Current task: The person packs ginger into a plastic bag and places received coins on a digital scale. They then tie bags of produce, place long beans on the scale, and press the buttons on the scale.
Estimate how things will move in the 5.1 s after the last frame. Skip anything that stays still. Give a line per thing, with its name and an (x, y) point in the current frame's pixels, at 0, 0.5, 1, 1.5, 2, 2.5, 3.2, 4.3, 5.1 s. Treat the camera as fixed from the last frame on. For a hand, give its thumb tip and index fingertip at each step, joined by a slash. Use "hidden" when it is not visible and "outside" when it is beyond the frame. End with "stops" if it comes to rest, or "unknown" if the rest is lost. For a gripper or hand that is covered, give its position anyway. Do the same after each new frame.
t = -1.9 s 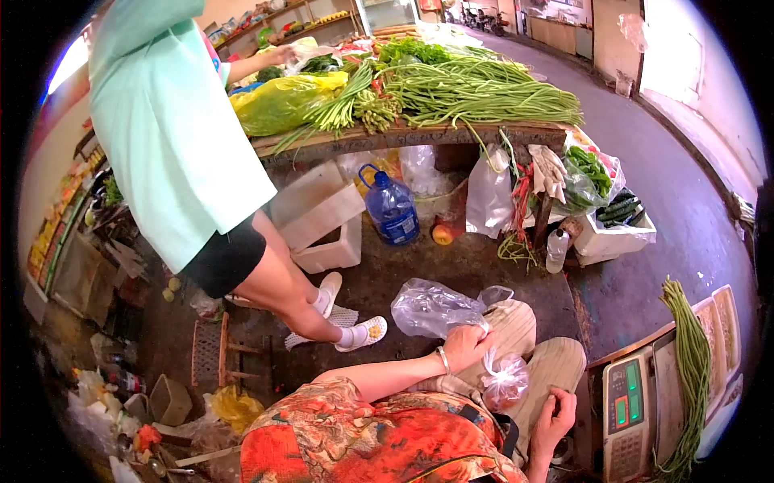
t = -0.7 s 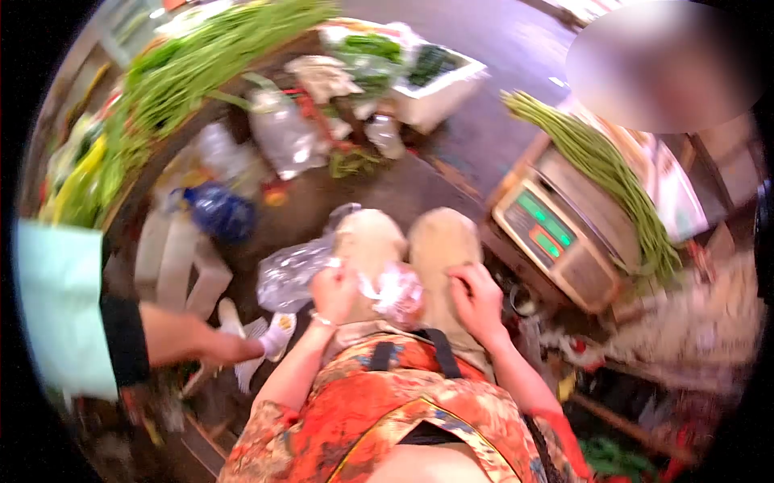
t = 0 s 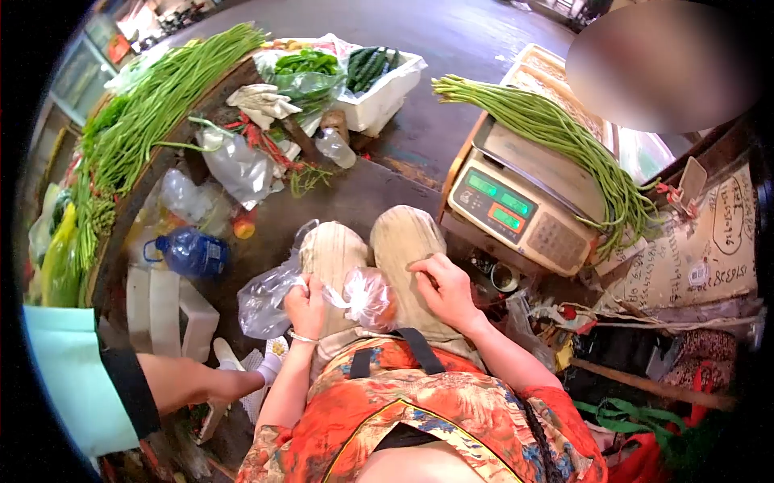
empty clear plastic bag: (269, 299) (261, 308) (261, 307) (261, 307) (260, 307) (261, 306) (261, 306) (263, 302) (271, 275)
left hand: (315, 277)/(317, 285) (317, 278)/(318, 285) (318, 281)/(318, 282) (317, 279)/(318, 283) (318, 281)/(317, 283) (318, 281)/(317, 283) (319, 279)/(319, 282) (321, 278)/(321, 290) (349, 252)/(345, 246)

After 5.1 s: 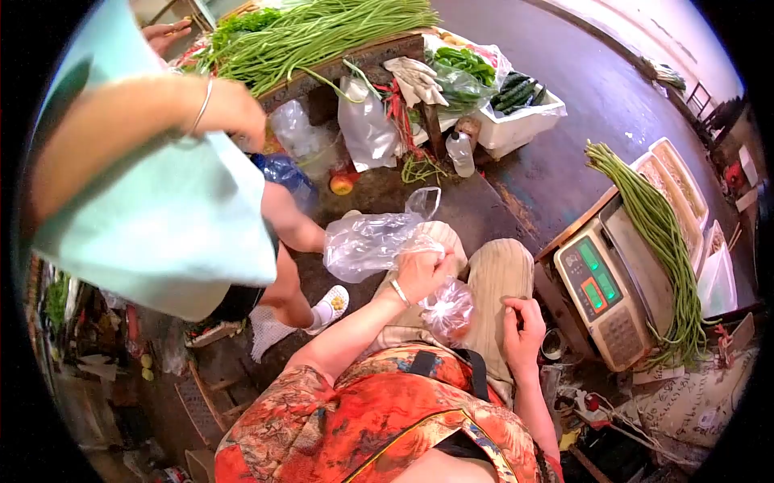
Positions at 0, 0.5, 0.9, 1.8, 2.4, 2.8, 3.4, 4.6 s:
empty clear plastic bag: (369, 244) (380, 237) (388, 232) (392, 235) (399, 240) (398, 238) (401, 238) (395, 236)
right hand: (511, 308)/(509, 302) (512, 309)/(510, 302) (513, 312)/(512, 303) (522, 315)/(524, 304) (588, 350)/(610, 334) (594, 349)/(618, 333) (595, 342)/(621, 323) (530, 355)/(531, 349)

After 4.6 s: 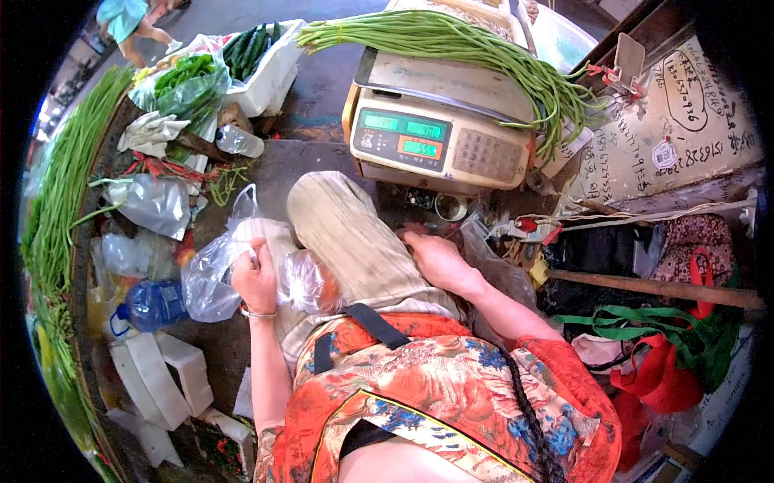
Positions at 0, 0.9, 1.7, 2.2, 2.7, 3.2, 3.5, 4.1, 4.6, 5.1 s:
right hand: (414, 249)/(410, 243) (414, 249)/(411, 244) (435, 221)/(431, 194) (467, 201)/(473, 170) stops

